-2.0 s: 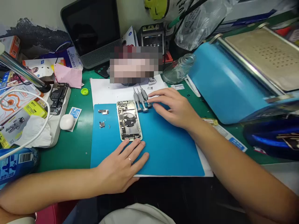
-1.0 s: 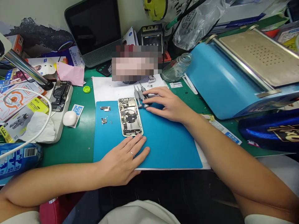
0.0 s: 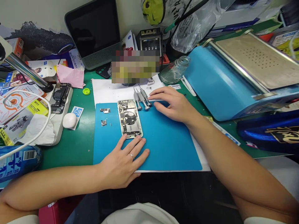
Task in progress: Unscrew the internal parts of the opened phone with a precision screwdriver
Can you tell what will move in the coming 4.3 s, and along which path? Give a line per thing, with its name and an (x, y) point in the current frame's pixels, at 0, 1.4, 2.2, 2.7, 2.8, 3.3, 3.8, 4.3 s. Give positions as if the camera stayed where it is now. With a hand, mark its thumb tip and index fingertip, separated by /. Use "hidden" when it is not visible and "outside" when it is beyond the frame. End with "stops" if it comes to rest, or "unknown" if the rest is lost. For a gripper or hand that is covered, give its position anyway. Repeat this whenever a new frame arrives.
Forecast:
left hand: (143, 174)/(149, 151) (145, 171)/(149, 151) (144, 165)/(149, 150) stops
right hand: (154, 103)/(146, 101) (128, 94)/(123, 90) (127, 96)/(122, 92) (127, 96)/(118, 90) (127, 96)/(119, 91) (127, 95)/(119, 91) (126, 95)/(118, 92) (127, 90)/(122, 91)

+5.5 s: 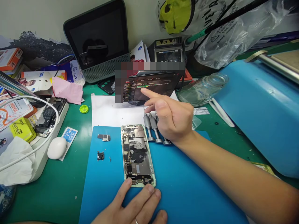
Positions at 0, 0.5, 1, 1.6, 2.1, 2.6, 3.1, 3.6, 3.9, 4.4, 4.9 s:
right hand: (157, 102)/(144, 108) (156, 102)/(142, 107) (157, 101)/(143, 108) (158, 101)/(146, 110) (158, 101)/(146, 110) (158, 101)/(146, 111) (186, 96)/(168, 93) (179, 96)/(166, 97) (148, 111)/(137, 107) (142, 112)/(132, 105) (147, 108)/(137, 115)

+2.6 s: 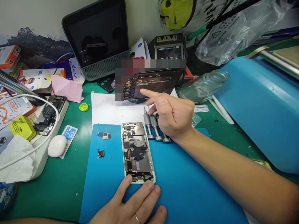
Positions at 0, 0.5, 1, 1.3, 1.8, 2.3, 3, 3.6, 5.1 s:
right hand: (159, 98)/(146, 108) (187, 93)/(169, 90) (179, 93)/(166, 94) (148, 108)/(137, 105) (142, 109)/(132, 102) (147, 106)/(137, 112) (161, 100)/(147, 109) (162, 98)/(149, 110) (158, 99)/(145, 109)

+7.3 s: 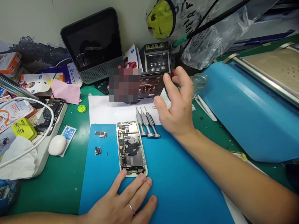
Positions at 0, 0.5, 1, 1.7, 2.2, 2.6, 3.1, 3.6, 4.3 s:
right hand: (157, 99)/(164, 73) (155, 99)/(163, 74) (146, 109)/(139, 99) (146, 107)/(137, 102) (151, 104)/(141, 102) (156, 104)/(146, 98) (159, 99)/(156, 85) (131, 114)/(127, 97) (140, 107)/(133, 101)

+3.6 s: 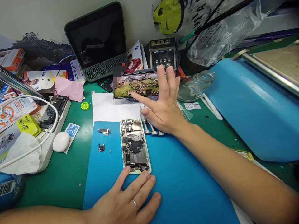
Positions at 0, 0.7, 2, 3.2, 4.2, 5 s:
right hand: (135, 112)/(131, 94) (145, 104)/(137, 98) (174, 92)/(155, 89) (159, 98)/(151, 102) (151, 104)/(144, 106) (153, 102)/(144, 100)

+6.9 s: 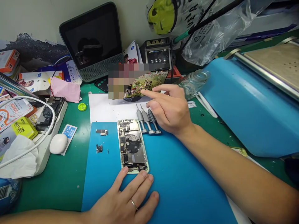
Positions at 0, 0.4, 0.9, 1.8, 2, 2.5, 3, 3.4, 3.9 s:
right hand: (151, 102)/(141, 99) (150, 103)/(140, 100) (141, 115)/(133, 111) (137, 116)/(126, 108) (138, 116)/(128, 109) (147, 104)/(137, 106) (154, 98)/(142, 99) (151, 99)/(140, 101) (150, 101)/(140, 104)

